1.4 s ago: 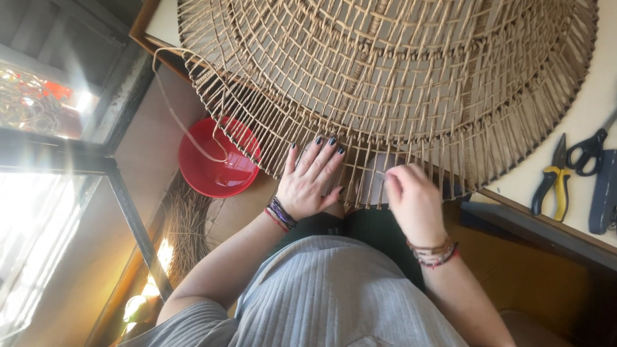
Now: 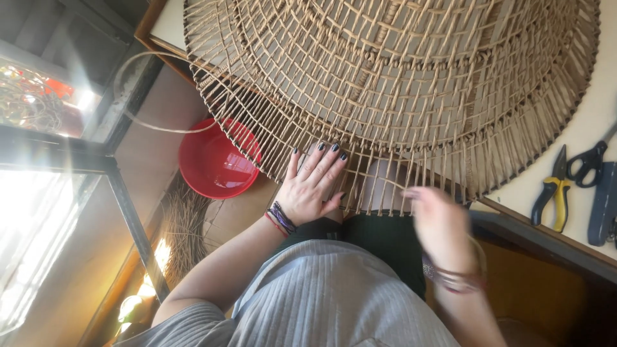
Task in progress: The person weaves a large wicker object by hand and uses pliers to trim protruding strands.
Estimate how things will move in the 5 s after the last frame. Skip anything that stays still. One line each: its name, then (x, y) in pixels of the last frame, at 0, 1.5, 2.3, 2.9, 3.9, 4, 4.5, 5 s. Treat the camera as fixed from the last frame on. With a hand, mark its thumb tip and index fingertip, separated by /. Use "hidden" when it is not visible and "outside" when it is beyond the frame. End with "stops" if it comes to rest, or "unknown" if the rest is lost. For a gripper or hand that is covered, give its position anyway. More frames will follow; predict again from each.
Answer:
long wicker strand: (371, 177) (368, 177) (343, 166) (321, 165) (305, 146) (302, 145) (303, 148) (307, 152)
left hand: (342, 194)/(345, 158) (339, 195)/(341, 158) (252, 129)/(223, 99) (219, 101)/(234, 82) (232, 61)/(231, 75) (219, 51)/(231, 75) (241, 117)/(237, 97) (246, 120)/(239, 95)
right hand: (412, 197)/(408, 191) (406, 192)/(401, 190) (409, 194)/(416, 192) (410, 185)/(425, 214) (396, 181)/(410, 200) (402, 183)/(417, 206) (405, 186)/(418, 208) (420, 189)/(421, 195)

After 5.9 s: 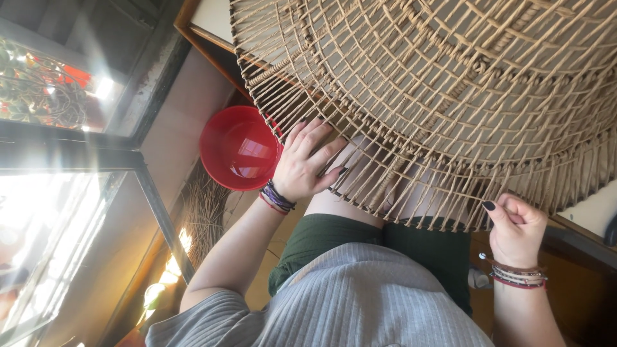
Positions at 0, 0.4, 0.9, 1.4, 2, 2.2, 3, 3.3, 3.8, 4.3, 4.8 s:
large round wicker shade: (429, 96) (429, 96) (429, 96) (429, 96) (429, 96) (429, 96) (429, 96) (429, 96) (429, 96) (429, 96) (453, 98)
long wicker strand: (386, 166) (418, 181) (436, 185) (445, 184) (441, 185) (441, 184) (428, 182) (450, 187) (454, 187) (454, 189) (461, 187)
left hand: (343, 168)/(344, 141) (384, 213)/(389, 193) (411, 209)/(413, 179) (411, 208)/(424, 183) (412, 208)/(425, 184) (403, 209)/(409, 178) (372, 187)/(369, 153) (417, 213)/(427, 182) (419, 203)/(434, 182) (351, 193)/(329, 167) (329, 183)/(310, 165)
right hand: (486, 203)/(513, 229) (487, 200)/(514, 229) (491, 198)/(521, 228) (487, 187)/(502, 220) (486, 193)/(514, 228) (487, 194)/(512, 228) (491, 199)/(520, 229) (490, 198)/(522, 228) (491, 190)/(510, 225) (521, 209)/(529, 206) (537, 225)/(541, 208)

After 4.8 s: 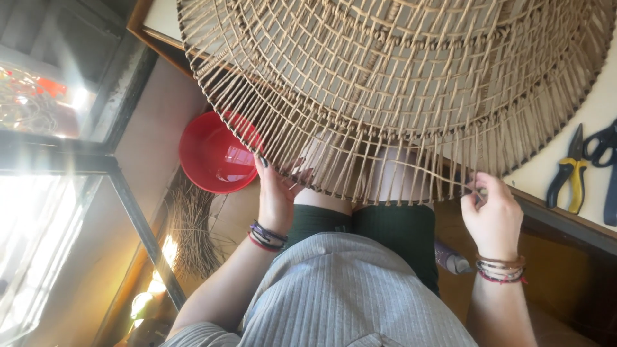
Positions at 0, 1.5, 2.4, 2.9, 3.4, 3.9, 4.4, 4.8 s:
long wicker strand: (405, 164) (433, 224) (361, 212) (302, 194) (321, 187) (337, 172) (358, 209) (419, 238)
left hand: (267, 161)/(256, 150) (416, 227)/(447, 199) (264, 183)/(239, 161) (150, 214)/(166, 217) (198, 180)/(209, 188) (225, 173)/(213, 146) (307, 204)/(319, 180) (355, 240)/(363, 233)
right hand: (474, 193)/(476, 177) (456, 229)/(462, 226) (466, 254)/(462, 247) (456, 228)/(449, 222) (471, 234)/(469, 227) (464, 232)/(461, 222) (459, 242)/(458, 231) (498, 253)/(503, 249)

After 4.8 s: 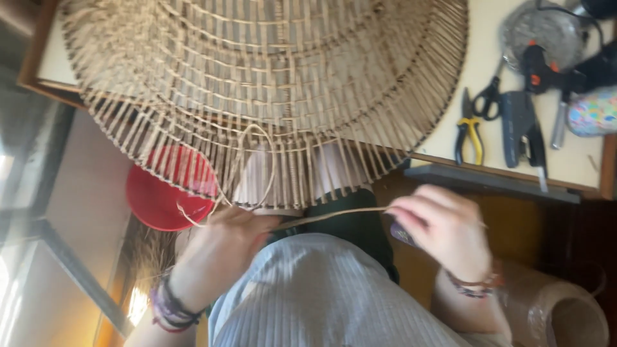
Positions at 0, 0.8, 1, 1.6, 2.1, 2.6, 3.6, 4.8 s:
long wicker strand: (323, 216) (424, 191) (422, 192) (415, 184) (410, 177) (422, 178) (373, 186) (416, 229)
yellow and black pliers: (469, 123) (469, 123) (469, 123) (469, 123) (469, 123) (469, 123) (546, 190) (410, 217)
left hand: (267, 234)/(276, 226) (406, 190)/(412, 205) (403, 190)/(410, 205) (401, 190)/(410, 196) (396, 182)/(403, 190) (410, 181)/(417, 190) (360, 191)/(373, 197) (431, 216)/(433, 215)
right hand: (389, 211)/(393, 207) (514, 172)/(534, 156) (491, 165)/(531, 145) (458, 158)/(487, 139) (587, 167)/(591, 157) (558, 190)/(551, 182) (516, 201)/(524, 194) (414, 230)/(415, 205)

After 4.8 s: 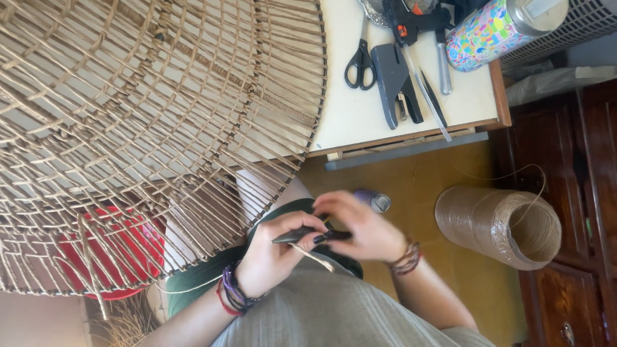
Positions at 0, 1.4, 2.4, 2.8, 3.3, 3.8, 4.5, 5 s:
long wicker strand: (308, 254) (273, 251) (248, 255) outside outside (78, 328) (99, 293) (6, 270)
yellow and black pliers: (310, 233) (282, 235) (259, 255) (261, 213) (162, 287) (137, 298) (199, 265) (172, 280)
left hand: (320, 235)/(324, 231) (280, 232)/(292, 228) (233, 274)/(241, 254) outside/(66, 334) outside (15, 293)/(11, 299) (22, 273)/(8, 276) (79, 281)/(71, 287)
right hand: (324, 241)/(316, 215) (377, 190)/(377, 193) (289, 254)/(276, 222) (265, 251)/(246, 241) (172, 308)/(149, 309) (165, 328)/(140, 328) (211, 284)/(210, 263) (189, 302)/(178, 304)

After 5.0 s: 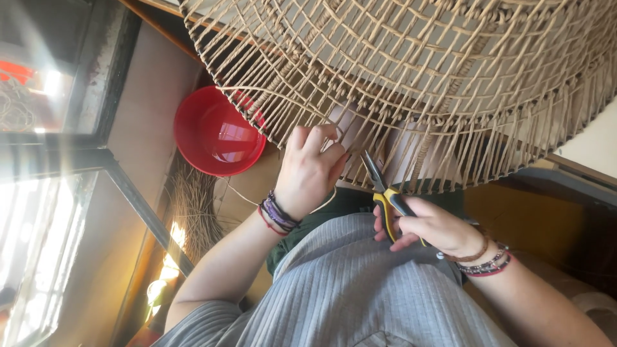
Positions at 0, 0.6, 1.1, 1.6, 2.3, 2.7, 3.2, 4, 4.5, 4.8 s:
long wicker strand: (299, 109) (349, 141) (315, 118) (358, 148) (329, 126) (356, 142) (346, 139) (367, 146) (365, 148) (359, 150)
yellow and black pliers: (385, 196) (463, 224) (404, 202) (480, 216) (425, 191) (472, 210) (449, 197) (482, 208) (465, 192) (463, 193)
left hand: (346, 154)/(336, 155) (333, 143)/(335, 142) (364, 163)/(358, 166) (365, 176)/(366, 163) (389, 174)/(382, 164) (433, 188)/(432, 188) (414, 170)/(404, 173) (453, 178)/(441, 184) (445, 176)/(435, 178) (443, 172)/(436, 174)
right hand: (399, 224)/(374, 218) (478, 247)/(474, 229) (424, 234)/(396, 221) (487, 248)/(487, 214) (440, 219)/(422, 215) (491, 242)/(466, 234) (475, 225)/(441, 219) (506, 235)/(472, 225) (492, 219)/(453, 200) (486, 220)/(449, 202)

